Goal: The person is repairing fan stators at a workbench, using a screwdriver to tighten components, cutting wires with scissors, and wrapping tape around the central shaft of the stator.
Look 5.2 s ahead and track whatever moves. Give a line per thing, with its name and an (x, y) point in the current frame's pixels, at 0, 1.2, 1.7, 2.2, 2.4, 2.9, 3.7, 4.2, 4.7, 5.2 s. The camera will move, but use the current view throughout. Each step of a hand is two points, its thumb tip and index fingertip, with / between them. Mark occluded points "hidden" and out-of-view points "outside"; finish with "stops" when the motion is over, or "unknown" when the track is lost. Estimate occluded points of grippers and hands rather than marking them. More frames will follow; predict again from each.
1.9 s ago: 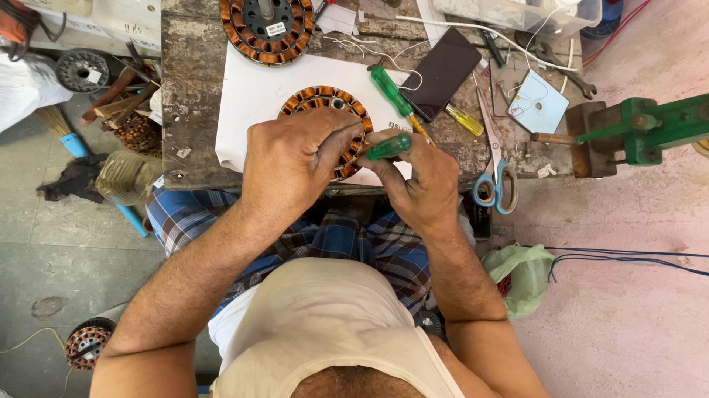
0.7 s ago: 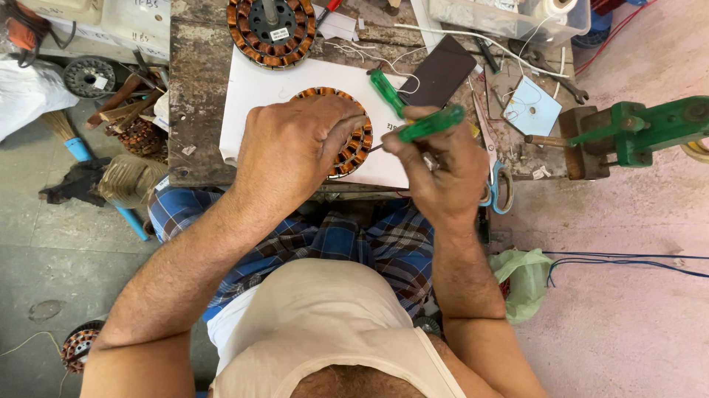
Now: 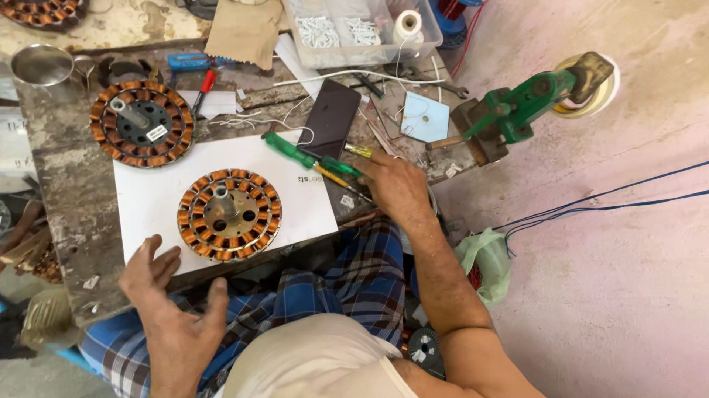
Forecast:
thin white insulating sleeve: hidden hidden hidden hidden hidden (313, 168) (267, 211) (238, 227) (261, 214) (241, 200)
left hand: (224, 281)/(147, 241) (240, 255)/(167, 186) (242, 250)/(173, 188) (239, 249)/(170, 189) (236, 246)/(163, 188) (224, 259)/(157, 192) (210, 265)/(200, 247) (233, 258)/(226, 226) (267, 280)/(270, 261) (214, 258)/(220, 222)

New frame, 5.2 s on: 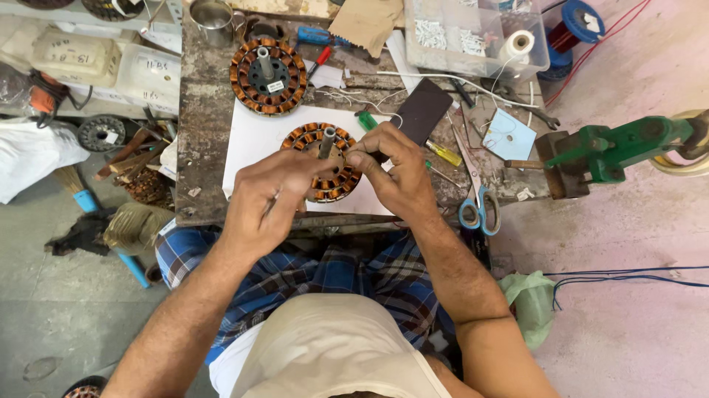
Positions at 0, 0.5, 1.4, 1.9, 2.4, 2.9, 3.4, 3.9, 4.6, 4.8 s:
thin white insulating sleeve: (345, 157) (364, 131) (359, 137) (353, 143) (347, 158) hidden hidden hidden (352, 157) (394, 174)
left hand: (326, 190)/(332, 165) (348, 162)/(346, 155) (347, 163)/(345, 158) (349, 165)/(345, 156) (345, 170)/(337, 164) (351, 161)/(341, 153) (346, 162)/(342, 153) (340, 159)/(338, 149) (330, 147)/(331, 127) (362, 196)/(362, 158)
right hand: (349, 158)/(353, 155) (361, 137)/(363, 133) (364, 141)/(362, 120) (354, 149)/(354, 129) (350, 160)/(374, 102) (341, 171)/(372, 100) (338, 182)/(362, 105) (338, 179)/(363, 99) (358, 159)/(422, 83) (401, 171)/(487, 96)

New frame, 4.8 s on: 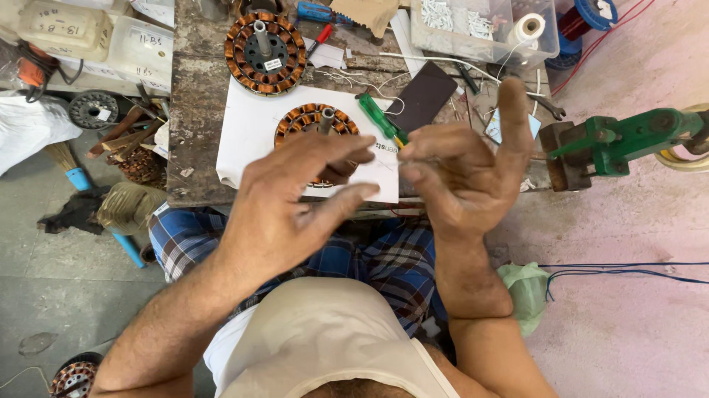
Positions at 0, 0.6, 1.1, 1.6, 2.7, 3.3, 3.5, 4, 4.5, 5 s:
blue-handled scissors: (484, 178) (494, 175) (491, 200) (449, 206) (491, 171) (490, 182) stops
thin white insulating sleeve: (399, 163) (416, 185) (443, 162) (456, 172) (321, 148) (355, 176) (357, 166) (362, 141) (368, 115) (370, 116)
left hand: (364, 185)/(366, 145) (415, 198)/(419, 183) (434, 168)/(434, 156) (443, 183)/(444, 169) (323, 164)/(320, 139) (342, 181)/(327, 165) (328, 169)/(317, 154) (341, 163)/(334, 135) (352, 149)/(350, 139) (356, 154)/(352, 144)
right hand: (406, 160)/(502, 81) (480, 202)/(499, 181) (463, 253)/(466, 186) (421, 270)/(432, 195) (483, 200)/(479, 160) (363, 163)/(364, 147) (348, 161)/(346, 146) (346, 139)/(350, 139) (370, 117)/(368, 114) (371, 119)/(371, 99)

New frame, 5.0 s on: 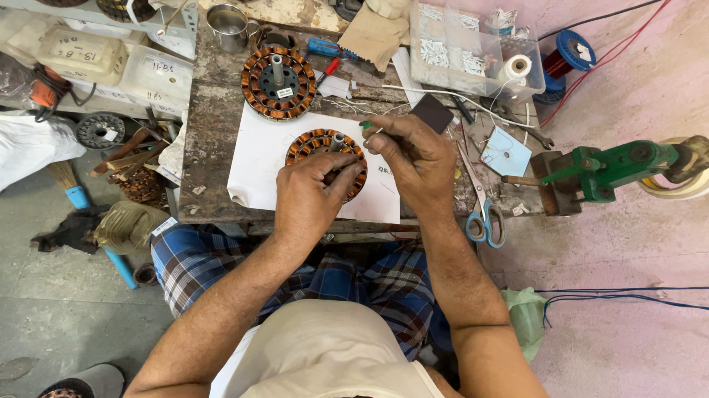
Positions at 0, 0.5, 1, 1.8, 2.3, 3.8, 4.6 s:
thin white insulating sleeve: (373, 135) (371, 138) (371, 139) (362, 152) (353, 163) hidden hidden
left hand: (359, 169)/(354, 160) (357, 168)/(354, 162) (356, 168)/(353, 162) (356, 177)/(349, 167) (347, 173)/(342, 159) (352, 150)/(349, 141) (328, 210)/(284, 126)
right hand: (374, 138)/(375, 119) (372, 142)/(372, 124) (373, 143)/(373, 125) (363, 156)/(375, 117) (351, 171)/(388, 105) (358, 172)/(398, 101) (472, 0)/outside

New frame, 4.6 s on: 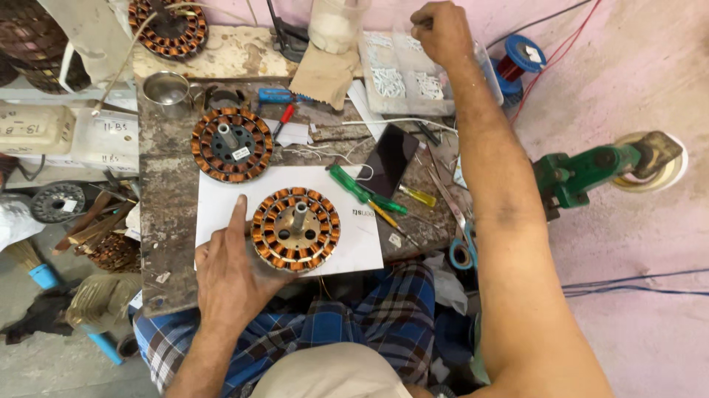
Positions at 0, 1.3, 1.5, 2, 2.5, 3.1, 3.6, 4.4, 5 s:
thin white insulating sleeve: hidden (399, 147) (374, 192) (361, 252) hidden hidden hidden (323, 249) (328, 251)
left hand: (299, 277)/(235, 202) (289, 274)/(238, 207) (271, 275)/(227, 214) (245, 294)/(250, 271) (295, 303)/(296, 284) (262, 266)/(256, 258) (272, 278)/(263, 267) (291, 280)/(288, 268) (300, 278)/(288, 265)
right hand: (411, 31)/(413, 19) (384, 125)/(395, 117) (373, 209)/(370, 201) (305, 286)/(304, 275) (316, 250)/(320, 238) (294, 276)/(294, 266) (303, 261)/(307, 251) (312, 260)/(310, 246) (313, 260)/(312, 245)

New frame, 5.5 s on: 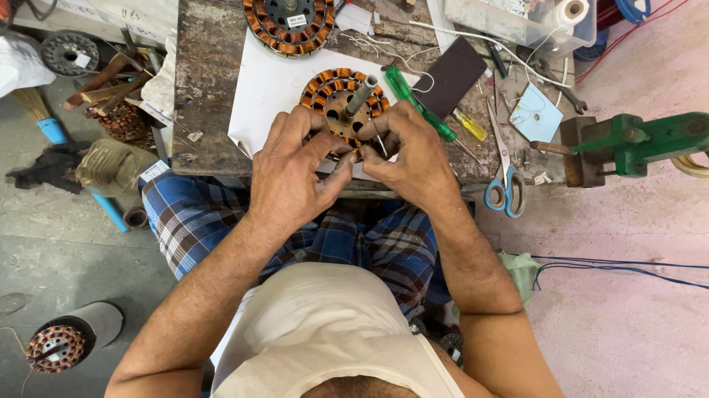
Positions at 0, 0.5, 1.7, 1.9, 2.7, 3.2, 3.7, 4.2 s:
thin white insulating sleeve: (381, 145) hidden hidden hidden (409, 127) (415, 99) (416, 101) (407, 105)
left hand: (349, 163)/(338, 147) (344, 168)/(341, 142) (368, 153)/(365, 130) (376, 146)/(372, 129) (381, 142)/(375, 134) stops
right hand: (365, 157)/(365, 135) (376, 138)/(375, 131) (373, 131)/(380, 126) (379, 127)/(386, 123) (394, 133)/(394, 115) (408, 116)/(413, 101) (406, 115)/(430, 71) (398, 115)/(429, 65)

